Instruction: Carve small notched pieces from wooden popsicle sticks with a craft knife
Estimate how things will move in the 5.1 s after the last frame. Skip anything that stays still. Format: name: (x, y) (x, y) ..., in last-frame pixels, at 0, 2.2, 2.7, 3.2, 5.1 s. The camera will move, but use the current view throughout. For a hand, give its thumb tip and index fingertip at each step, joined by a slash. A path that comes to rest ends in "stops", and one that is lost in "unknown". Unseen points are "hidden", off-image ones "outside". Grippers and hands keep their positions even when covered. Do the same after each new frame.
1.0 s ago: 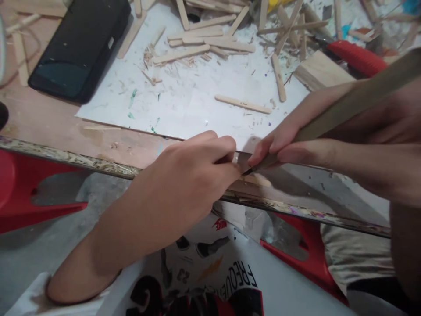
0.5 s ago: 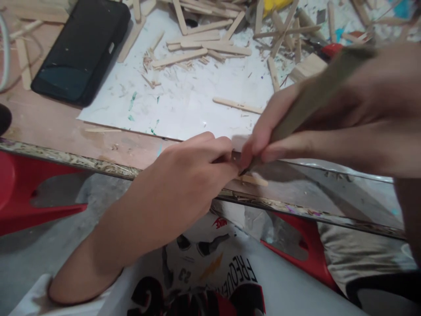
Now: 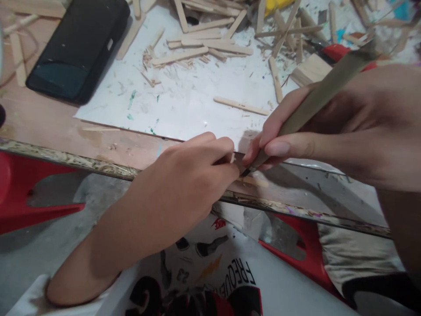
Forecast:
craft knife with long olive handle: (308, 108) hidden (344, 165) (345, 201) (343, 217)
left hand: (228, 173)/(231, 185) (228, 170)/(224, 190) (225, 167)/(226, 187) (223, 168)/(226, 187) (222, 167)/(222, 191)

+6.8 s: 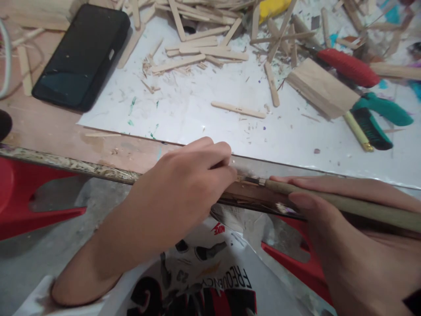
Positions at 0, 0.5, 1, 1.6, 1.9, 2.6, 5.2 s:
craft knife with long olive handle: (339, 204) (336, 205) (341, 209) (339, 205) (340, 211) (339, 192) (278, 206)
left hand: (220, 171)/(222, 191) (221, 170)/(222, 191) (221, 169)/(221, 192) (219, 170)/(221, 192) (220, 172)/(220, 191) (223, 171)/(223, 190) (227, 176)/(233, 187)
right hand: (286, 185)/(294, 182) (283, 187)/(292, 179) (286, 196)/(303, 180) (277, 194)/(287, 183) (284, 192)/(291, 187) (283, 181)/(292, 179) (291, 214)/(273, 195)

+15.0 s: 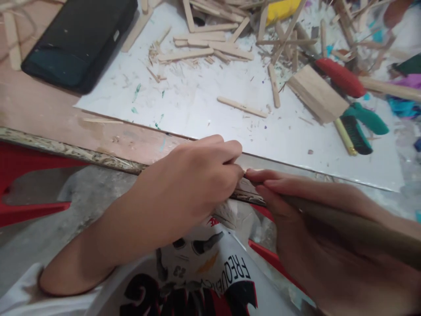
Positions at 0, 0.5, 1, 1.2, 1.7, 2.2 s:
craft knife with long olive handle: (342, 221) (348, 215) (343, 206) (340, 202) (337, 194) (334, 179)
left hand: (232, 173)/(225, 193) (224, 176)/(228, 184) (228, 174)/(226, 183) (225, 174)/(228, 181) (229, 176)/(228, 183) (227, 174)/(223, 189)
right hand: (266, 195)/(269, 181) (271, 195)/(279, 186) unknown

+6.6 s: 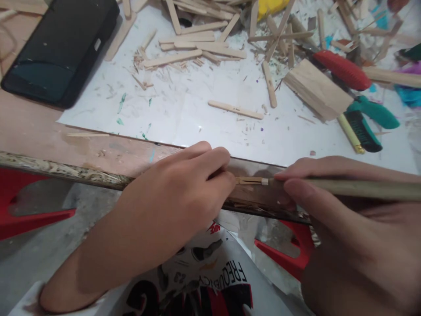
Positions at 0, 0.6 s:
craft knife with long olive handle: (342, 188) (329, 160)
right hand: (279, 172)/(284, 174) (274, 162)/(269, 168)

